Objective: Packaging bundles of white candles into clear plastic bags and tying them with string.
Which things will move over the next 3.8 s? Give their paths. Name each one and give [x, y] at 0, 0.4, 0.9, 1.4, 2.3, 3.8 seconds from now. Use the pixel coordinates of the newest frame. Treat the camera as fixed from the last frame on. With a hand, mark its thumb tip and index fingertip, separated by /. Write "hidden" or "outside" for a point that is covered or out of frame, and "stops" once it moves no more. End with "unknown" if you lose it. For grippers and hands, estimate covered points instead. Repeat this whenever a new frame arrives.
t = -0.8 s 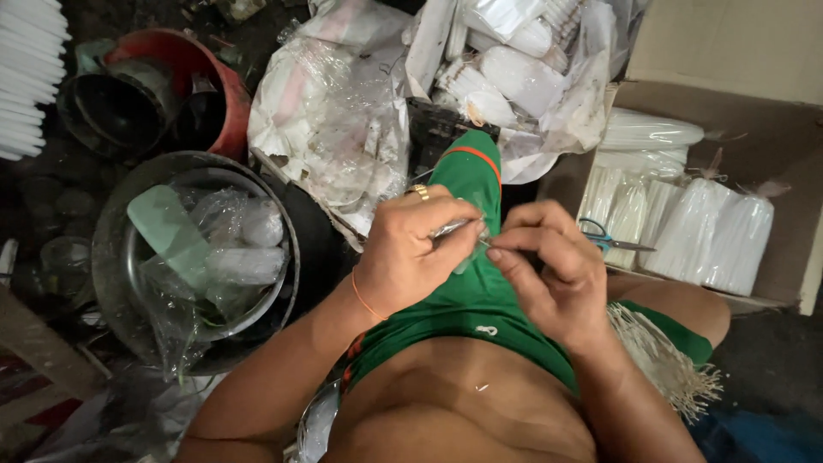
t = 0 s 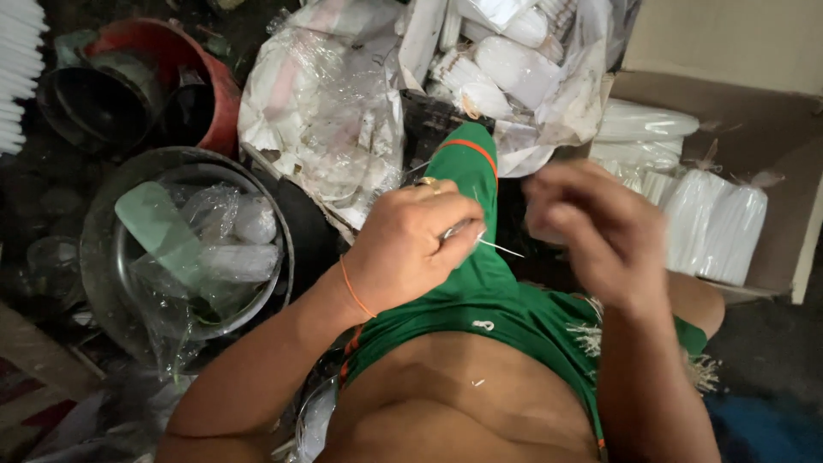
bagged bundle of white candles: [459, 244] [469, 245] [475, 241] hidden hidden [642, 169]
short white string: [499, 247] [497, 251] [497, 216] [496, 220] [495, 229] hidden
left hand: [477, 221]/[473, 224] [480, 226]/[482, 225] [486, 210]/[487, 215] [506, 216]/[504, 225] [488, 219]/[489, 225] [500, 205]/[499, 182]
right hand: [552, 204]/[537, 180] [481, 213]/[475, 210] [497, 230]/[510, 200] [526, 223]/[513, 228] [499, 226]/[489, 237] [629, 195]/[656, 177]

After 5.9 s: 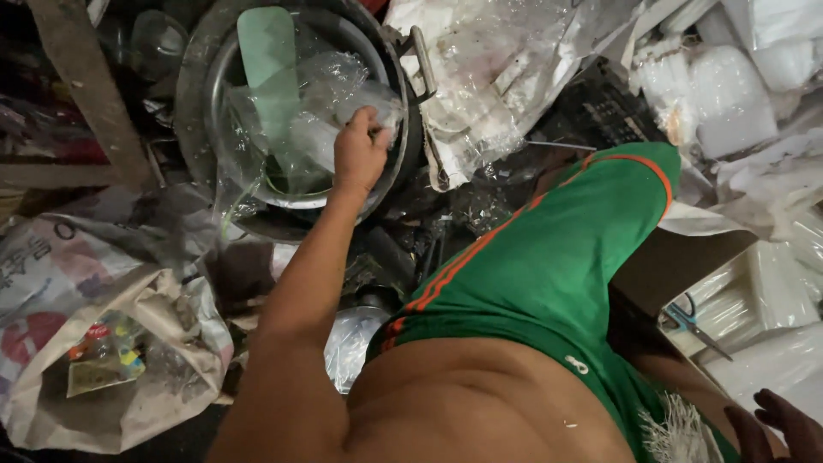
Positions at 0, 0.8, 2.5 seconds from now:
clear plastic bag: [373, 105] [378, 105] outside
left hand: [386, 132]/[377, 113] [384, 125]/[394, 130] [716, 323]/[759, 302]
right hand: [743, 417]/[734, 410] [723, 412]/[750, 397] outside

